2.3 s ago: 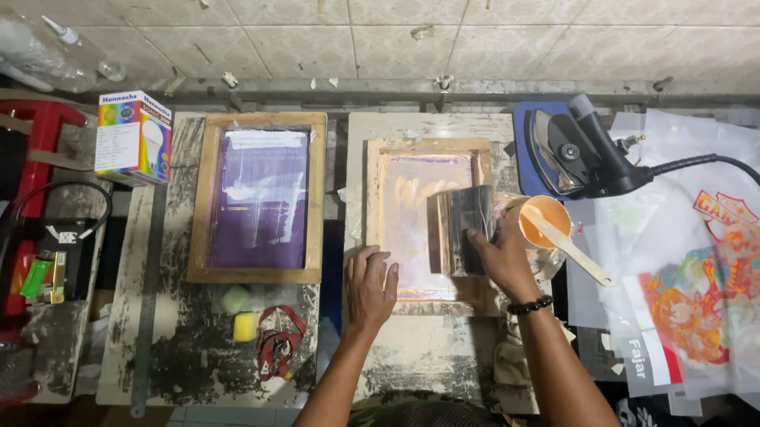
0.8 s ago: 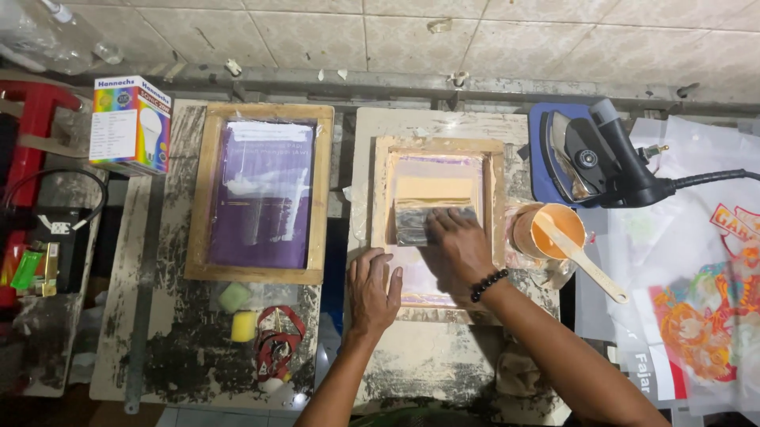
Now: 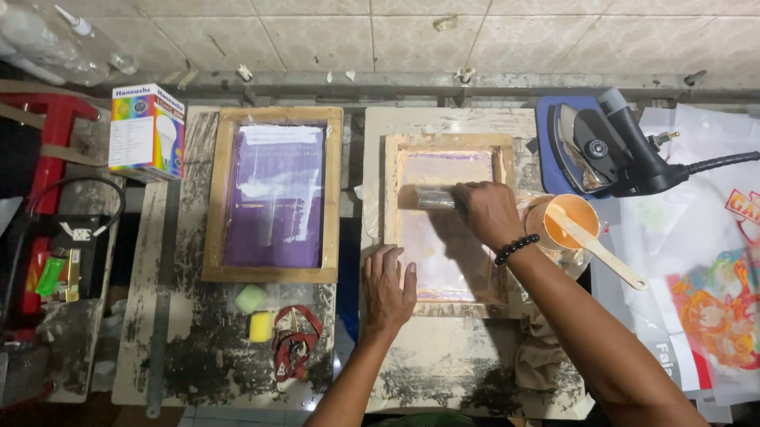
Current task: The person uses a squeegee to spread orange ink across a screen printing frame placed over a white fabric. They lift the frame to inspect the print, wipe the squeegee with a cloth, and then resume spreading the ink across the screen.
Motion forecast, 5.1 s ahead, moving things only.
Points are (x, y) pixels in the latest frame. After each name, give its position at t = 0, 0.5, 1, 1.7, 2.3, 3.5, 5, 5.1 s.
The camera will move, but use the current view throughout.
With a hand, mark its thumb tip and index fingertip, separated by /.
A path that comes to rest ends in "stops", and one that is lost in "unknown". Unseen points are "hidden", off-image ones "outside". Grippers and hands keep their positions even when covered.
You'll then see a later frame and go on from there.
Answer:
ink-stained squeegee: (439, 197) (441, 191) (441, 227) (444, 187) (443, 219) (443, 212) (445, 222) (443, 231)
right hand: (461, 207)/(459, 204) (458, 199)/(457, 200) (447, 230)/(457, 239) (461, 196)/(462, 197) (465, 224)/(467, 226) (461, 217)/(466, 219) (446, 235)/(447, 224) (461, 237)/(462, 236)

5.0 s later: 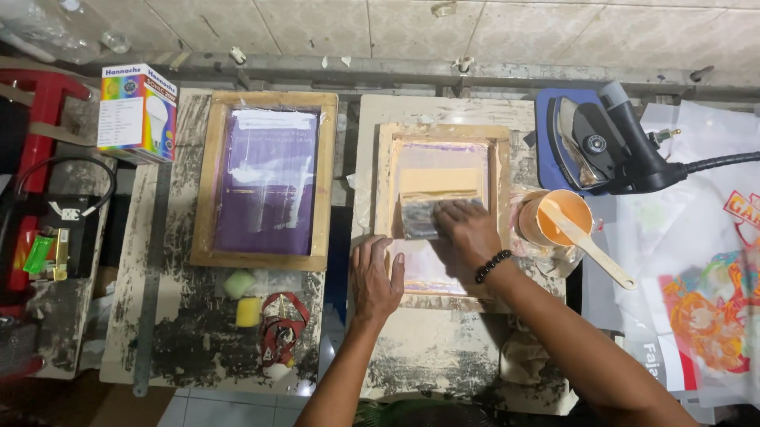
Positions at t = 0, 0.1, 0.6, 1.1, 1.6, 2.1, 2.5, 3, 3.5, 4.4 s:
ink-stained squeegee: (437, 216) (434, 225) (434, 199) (462, 215) (493, 241) (485, 249) (483, 247) (489, 248) (512, 208) (507, 204)
left hand: (400, 253)/(393, 241) (400, 253)/(392, 243) (398, 255)/(392, 242) (395, 255)/(392, 242) (395, 258)/(391, 244) (380, 273)/(364, 251) (380, 280)/(364, 263) (373, 273)/(358, 266) (373, 236)/(362, 228) (374, 243)/(365, 233)
right hand: (437, 229)/(438, 218) (452, 232)/(453, 231) (451, 207)/(452, 205) (469, 243)/(477, 220) (491, 250)/(518, 236) (492, 275)/(512, 280) (497, 276)/(501, 287) (505, 277)/(512, 293) (530, 224)/(544, 247) (523, 219)/(533, 226)

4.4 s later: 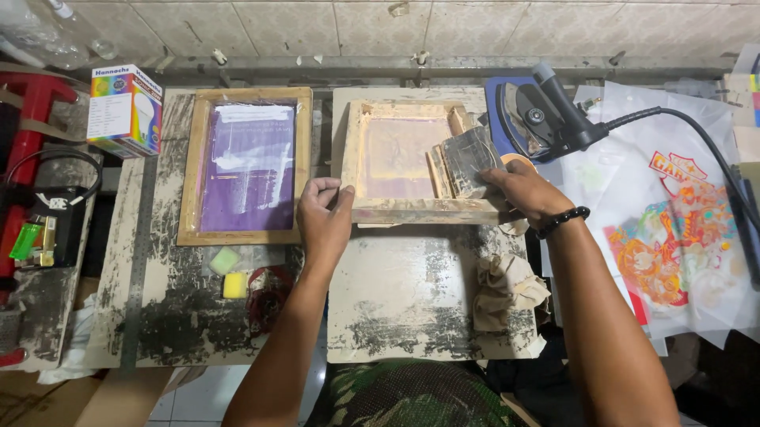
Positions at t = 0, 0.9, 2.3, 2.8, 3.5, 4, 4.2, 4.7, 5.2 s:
ink-stained squeegee: (464, 164) (473, 104) (492, 75) (490, 80) (492, 70) (489, 69) (485, 70) (491, 76) (483, 72)
wooden screen frame with orange ink: (416, 161) (428, 124) (430, 97) (431, 103) (434, 93) (432, 92) (428, 92) (432, 95) (424, 93)
left hand: (349, 191)/(341, 186) (306, 116)/(316, 119) (449, 135)/(450, 134) (460, 148)/(458, 151) (465, 156)/(452, 159) (449, 146)/(438, 146) (443, 154)/(430, 154) (398, 155)/(389, 158) (412, 145)/(409, 136)
right hand: (477, 173)/(489, 183) (497, 92)/(503, 116) (494, 59)/(502, 82) (488, 70)/(498, 97) (498, 61)/(506, 79) (495, 56)/(502, 73) (491, 61)/(498, 78) (497, 69)/(505, 84) (489, 66)/(498, 81)

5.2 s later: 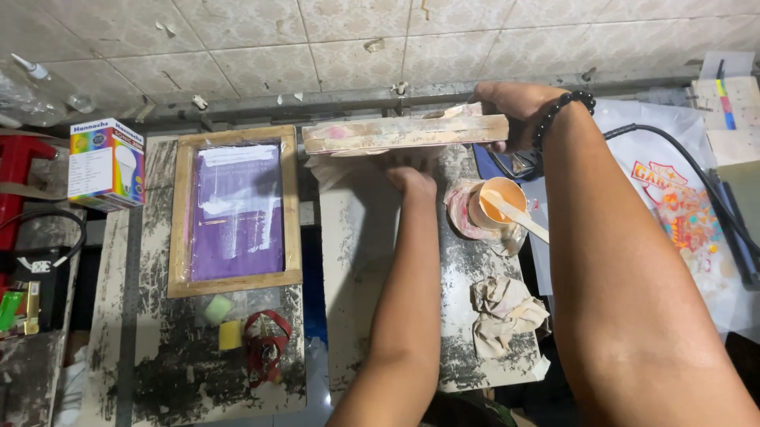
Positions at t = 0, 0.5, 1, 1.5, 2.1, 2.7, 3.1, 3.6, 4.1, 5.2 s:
left hand: (398, 179)/(394, 170) (403, 166)/(421, 149) (383, 158)/(411, 150) (413, 165)/(423, 160) (459, 173)/(456, 163) (453, 152)/(453, 135) (470, 141)/(472, 145) (467, 177)/(463, 165) (464, 163)/(462, 159) (462, 160)/(466, 172)

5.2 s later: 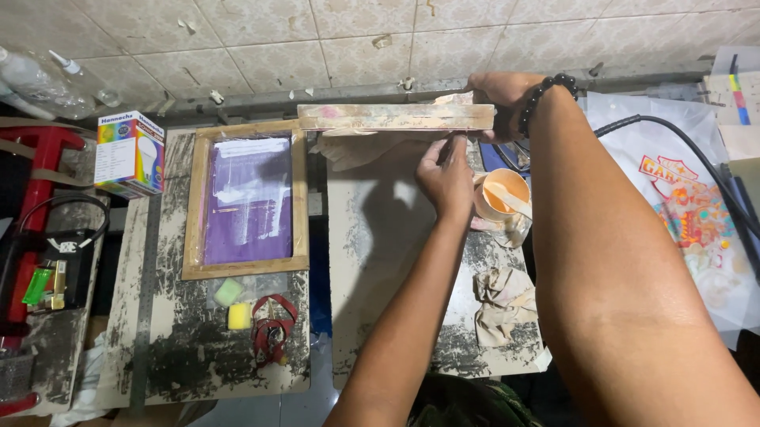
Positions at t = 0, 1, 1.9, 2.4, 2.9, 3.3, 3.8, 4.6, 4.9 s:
wooden screen frame with orange ink: (395, 117) (393, 120) (392, 119) (392, 120) (392, 119) (390, 118) (391, 120) (391, 133) (391, 133)
left hand: (459, 140)/(463, 152) (468, 138)/(462, 141) (461, 141)/(462, 145) (458, 145)/(460, 159) (464, 143)/(459, 146) (468, 143)/(467, 145) (464, 149)/(468, 157) (462, 163)/(459, 111) (469, 164)/(451, 115)
right hand: (467, 86)/(466, 108) (465, 87)/(469, 110) (462, 89)/(461, 110) (466, 85)/(461, 106) (465, 87)/(462, 109) (464, 87)/(463, 110) (463, 91)/(465, 114) (462, 103)/(464, 117) (467, 102)/(470, 118)

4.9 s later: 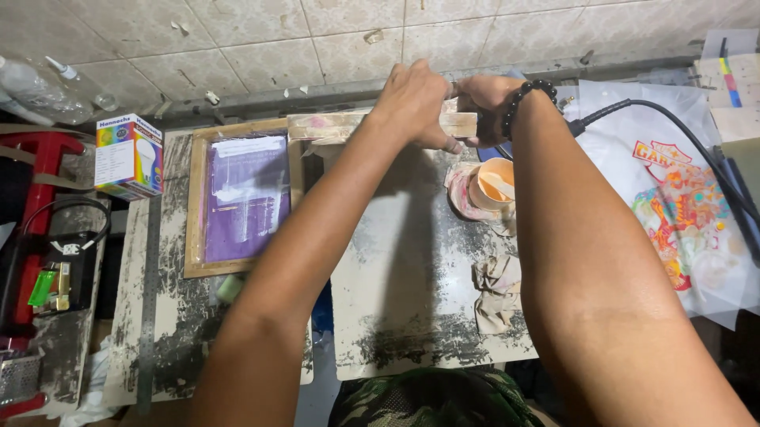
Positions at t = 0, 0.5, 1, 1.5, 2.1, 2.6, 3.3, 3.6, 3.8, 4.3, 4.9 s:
wooden screen frame with orange ink: (380, 125) (374, 117) (373, 117) (372, 110) (378, 77) (376, 55) (379, 49) stops
left hand: (458, 152)/(439, 105) (449, 134)/(437, 101) (456, 136)/(442, 94) (456, 125)/(436, 96) (468, 92)/(448, 57) (474, 68)/(451, 28) (475, 61)/(445, 33) (475, 63)/(443, 36) (474, 62)/(442, 34) (474, 58)/(444, 31) (476, 59)/(446, 26)
right hand: (454, 91)/(457, 107) (454, 87)/(449, 98) (455, 82)/(451, 101) (467, 57)/(454, 99) (465, 112)/(464, 118) (454, 85)/(455, 86) (454, 67)/(452, 73) (459, 62)/(453, 74) (459, 62)/(454, 72) (462, 54)/(449, 69) (448, 84)/(451, 92)

